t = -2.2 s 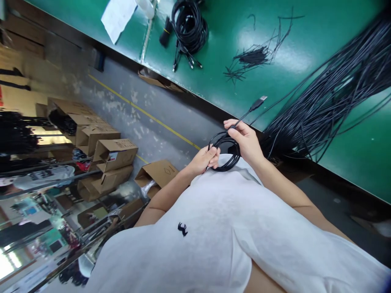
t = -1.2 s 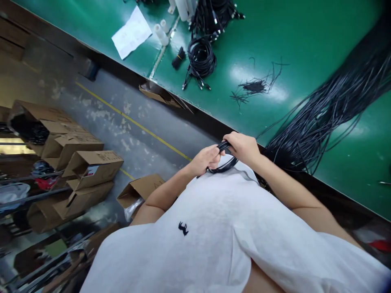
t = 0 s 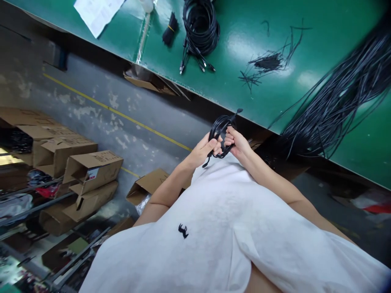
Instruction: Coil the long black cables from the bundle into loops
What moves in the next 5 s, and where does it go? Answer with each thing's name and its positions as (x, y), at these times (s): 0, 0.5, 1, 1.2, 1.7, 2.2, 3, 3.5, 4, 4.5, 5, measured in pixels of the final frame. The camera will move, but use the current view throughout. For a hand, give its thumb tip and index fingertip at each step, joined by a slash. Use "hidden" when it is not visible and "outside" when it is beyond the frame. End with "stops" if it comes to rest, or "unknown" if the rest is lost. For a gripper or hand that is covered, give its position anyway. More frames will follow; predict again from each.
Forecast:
black cable: (221, 135) (226, 105) (228, 119) (228, 125) (235, 119) (244, 122) (238, 121) (228, 145) (235, 121) (225, 102) (223, 100)
black twist tie: hidden hidden hidden hidden (277, 95) (242, 134) (236, 125) hidden hidden hidden hidden
left hand: (217, 137)/(218, 140) (225, 114)/(224, 122) (220, 111)/(222, 121) (219, 118)/(221, 127) (227, 112)/(235, 123) (245, 125)/(241, 131) (237, 124)/(238, 128) (238, 125)/(235, 133) (239, 117)/(239, 126) (228, 110)/(222, 98) (230, 112)/(229, 97)
right hand: (225, 123)/(229, 132) (229, 108)/(230, 117) (262, 96)/(260, 96) (264, 82)/(263, 81) (271, 95)/(269, 98) (241, 136)/(238, 140) (238, 133)/(234, 134) (239, 131)/(235, 130) (239, 121)/(239, 125) (232, 108)/(230, 112) (230, 106)/(228, 104)

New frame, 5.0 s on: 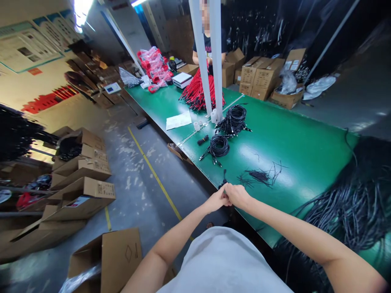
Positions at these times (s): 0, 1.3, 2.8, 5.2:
black cable: (224, 187) (237, 189) (221, 142) (221, 148)
left hand: (228, 200)/(230, 187) (244, 201)/(241, 189) (218, 141)/(218, 139) (182, 229)/(181, 232)
right hand: (229, 194)/(228, 192) (239, 187)/(238, 188) (242, 199)/(242, 204) (286, 251)/(298, 267)

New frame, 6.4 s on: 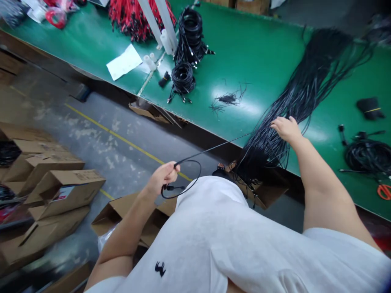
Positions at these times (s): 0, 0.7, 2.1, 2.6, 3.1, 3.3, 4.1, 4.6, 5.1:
black cable: (189, 167) (209, 156) (176, 153) (195, 148) (151, 154) (190, 160) (164, 167) (170, 168) (170, 164)
left hand: (173, 161)/(178, 169) (205, 159)/(205, 166) (155, 149)/(159, 156) (185, 147)/(185, 157) (145, 148)/(148, 153) (185, 152)/(185, 159) (136, 160)/(145, 155) (173, 158)/(175, 162) (150, 154)/(160, 154)
right hand: (270, 123)/(270, 125) (211, 156)/(220, 160) (275, 125)/(282, 128) unknown

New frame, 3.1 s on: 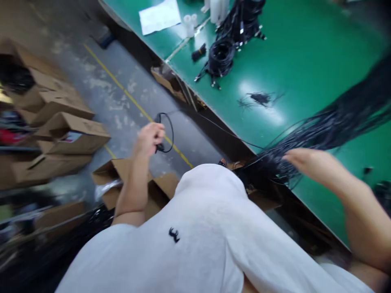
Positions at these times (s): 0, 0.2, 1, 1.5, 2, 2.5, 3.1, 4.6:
black cable: (166, 132) (202, 151) (173, 148) (181, 152) (181, 147) (193, 140) (232, 147) hidden
left hand: (161, 124)/(162, 129) (200, 141)/(197, 147) (149, 134)/(160, 132) (185, 142)/(186, 147) (166, 132)/(176, 136) (204, 137)/(203, 143) (241, 142)/(237, 149) (235, 164)/(235, 163)
right hand: (289, 152)/(289, 155) (222, 168)/(226, 172) (293, 159)/(299, 165) (220, 182)/(222, 184) (263, 141)/(264, 141) (228, 175)/(228, 174) (229, 167)/(234, 157) (251, 178)/(246, 177)

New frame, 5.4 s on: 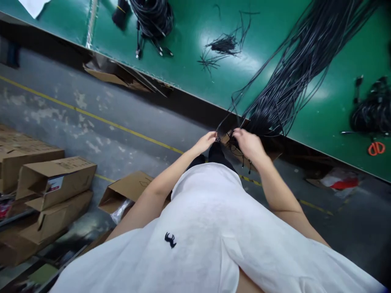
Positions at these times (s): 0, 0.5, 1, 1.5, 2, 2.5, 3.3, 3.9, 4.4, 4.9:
black cable: (225, 130) (296, 152) (213, 124) (197, 136) (181, 131) (189, 97) (190, 115) (201, 144) (173, 137) (174, 129)
left hand: (217, 139)/(219, 131) (239, 169)/(237, 179) (186, 140)/(186, 145) (168, 130)/(173, 133) (151, 131)/(161, 140) (167, 132)/(177, 129) (141, 129)/(151, 131) (197, 147)/(206, 153) (141, 128)/(159, 135) (181, 126)/(184, 135)

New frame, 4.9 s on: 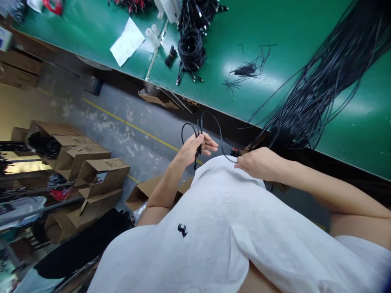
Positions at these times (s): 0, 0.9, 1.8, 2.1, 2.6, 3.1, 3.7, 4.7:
black cable: (200, 134) (199, 146) (204, 138) (230, 152) (189, 136) (223, 152) (193, 140) (216, 156)
left hand: (207, 132)/(208, 139) (206, 138)/(211, 135) (213, 132)/(217, 131) (231, 156)/(235, 163) (196, 133)/(199, 125) (219, 155)/(228, 156) (184, 128)/(194, 123) (213, 153)/(217, 160)
right hand: (233, 168)/(245, 171) (237, 176)/(245, 174) (241, 172)/(248, 171) (241, 147)/(248, 149) (257, 155)/(264, 156) (253, 124)/(255, 127) (256, 152)/(257, 153) (218, 145)/(221, 145)

